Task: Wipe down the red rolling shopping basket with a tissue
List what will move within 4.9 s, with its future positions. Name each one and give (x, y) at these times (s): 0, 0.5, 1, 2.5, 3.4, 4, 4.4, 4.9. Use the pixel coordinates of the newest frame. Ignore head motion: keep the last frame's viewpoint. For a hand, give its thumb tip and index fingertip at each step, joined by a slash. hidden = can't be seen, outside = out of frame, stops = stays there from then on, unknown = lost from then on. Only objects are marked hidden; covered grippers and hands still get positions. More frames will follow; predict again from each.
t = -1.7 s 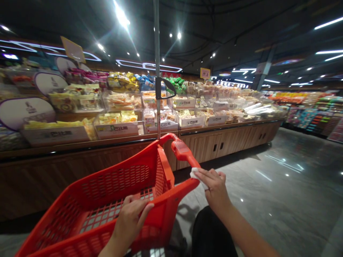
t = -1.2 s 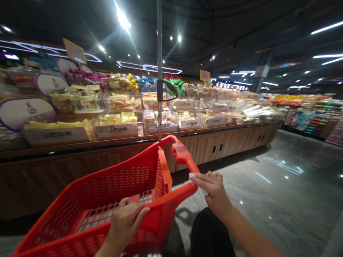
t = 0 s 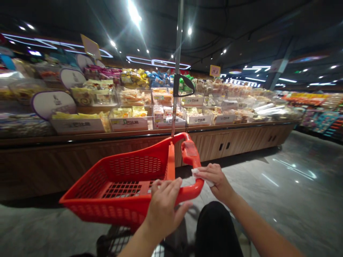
red rolling shopping basket: (134, 182) (141, 179) (141, 178) (145, 177) (146, 176) (143, 176) (142, 177) (140, 176)
white tissue: (196, 173) (189, 184) (190, 187) (186, 176) (183, 162) (169, 180) (168, 182) (178, 162)
left hand: (186, 199)/(181, 182) (192, 199)/(184, 192) (190, 202)/(183, 196) (171, 223)/(167, 210) (179, 208)/(175, 203) (172, 212)/(169, 206) (168, 215)/(165, 208) (161, 219)/(160, 207)
right hand: (207, 177)/(195, 175) (208, 192)/(191, 187) (204, 191)/(189, 190) (200, 189)/(186, 183) (188, 168)/(180, 165) (184, 186)/(170, 182) (183, 193)/(168, 188) (182, 171)/(173, 165)

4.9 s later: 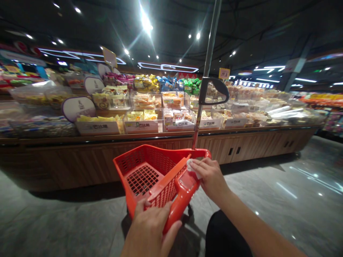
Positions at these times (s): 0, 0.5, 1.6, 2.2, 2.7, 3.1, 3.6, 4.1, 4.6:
red rolling shopping basket: (155, 177) (155, 170) (158, 169) (162, 176) (165, 179) (161, 179) (156, 176) (159, 177) (165, 174)
white tissue: (191, 166) (171, 171) (172, 176) (189, 177) (202, 169) (201, 173) (183, 174) (189, 179) (203, 180)
left hand: (175, 221)/(175, 210) (165, 216)/(166, 203) (165, 215)/(167, 201) (171, 219)/(172, 206) (167, 229)/(169, 213) (154, 234)/(156, 209) (180, 202)/(167, 186) (180, 210)/(166, 190) (174, 205)/(162, 184)
right hand: (194, 175)/(186, 168) (175, 183)/(167, 176) (179, 187)/(171, 179) (196, 185)/(190, 177) (206, 176)/(201, 170) (206, 180)/(202, 173) (185, 176)/(181, 176) (192, 185)/(186, 183) (206, 188)/(201, 182)

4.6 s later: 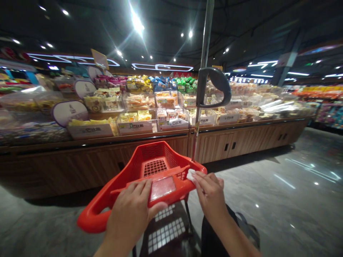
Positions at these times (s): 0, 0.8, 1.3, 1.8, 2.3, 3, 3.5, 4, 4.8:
white tissue: (191, 175) (179, 180) (183, 178) (173, 181) (194, 180) (191, 190) (192, 180) (189, 182) (187, 195)
left hand: (163, 200)/(152, 181) (160, 199)/(147, 181) (155, 198)/(144, 178) (153, 200)/(145, 177) (149, 203)/(142, 179) (139, 204)/(136, 178) (136, 204)/(136, 177) (191, 219)/(188, 199) (184, 221)/(184, 208)
right hand: (194, 182)/(189, 176) (183, 185)/(178, 181) (189, 189)/(181, 185) (174, 196)/(168, 188) (201, 183)/(194, 180) (198, 188)/(191, 190) (198, 184)/(192, 182) (197, 185)/(190, 183) (196, 203)/(190, 201)

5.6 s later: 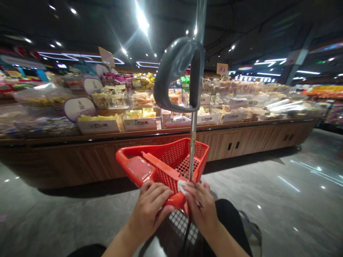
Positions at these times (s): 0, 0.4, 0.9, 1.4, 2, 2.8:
red rolling shopping basket: (173, 166) (177, 165) (183, 166) (181, 168) (179, 170) (179, 164)
white tissue: (182, 186) (179, 184) (190, 175) (178, 182) (169, 184) (146, 170)
left hand: (172, 206)/(174, 195) (161, 201)/(165, 189) (156, 203)/(161, 186) (166, 194)/(162, 195) (150, 194)/(149, 190) (144, 191)/(138, 191)
right hand: (188, 195)/(183, 191) (184, 194)/(177, 189) (193, 185)/(188, 180) (184, 187)/(177, 184) (175, 189)/(168, 187) (153, 175)/(144, 179)

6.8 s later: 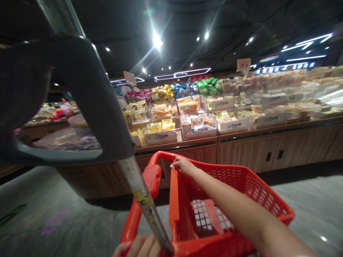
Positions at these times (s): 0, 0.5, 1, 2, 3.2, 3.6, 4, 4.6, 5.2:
red rolling shopping basket: hidden hidden (208, 211) (212, 201) (209, 200) stops
white tissue: hidden (173, 175) (171, 186) (174, 194) (200, 244) outside outside outside outside

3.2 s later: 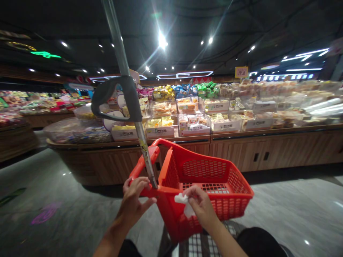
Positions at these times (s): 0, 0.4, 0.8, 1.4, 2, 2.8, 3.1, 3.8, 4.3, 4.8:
white tissue: (184, 203) (164, 231) (169, 239) (176, 236) (179, 241) (181, 240) (184, 225) (170, 185) (160, 192) (162, 191)
left hand: (156, 197)/(150, 190) (160, 222)/(165, 213) (162, 232)/(164, 225) (168, 231)/(171, 225) (187, 249)/(179, 246) (168, 243)/(170, 246) (179, 240)/(179, 245) (156, 185)/(154, 182) (156, 185)/(154, 190) (157, 185)/(151, 187)
right hand: (188, 199)/(186, 198) (167, 223)/(163, 218) (182, 193)/(186, 197) (182, 193)/(185, 196) (184, 242)/(184, 241) (186, 239)/(184, 226) (183, 223)/(186, 230) (176, 189)/(168, 182) (164, 196)/(155, 188) (165, 196)/(156, 188)

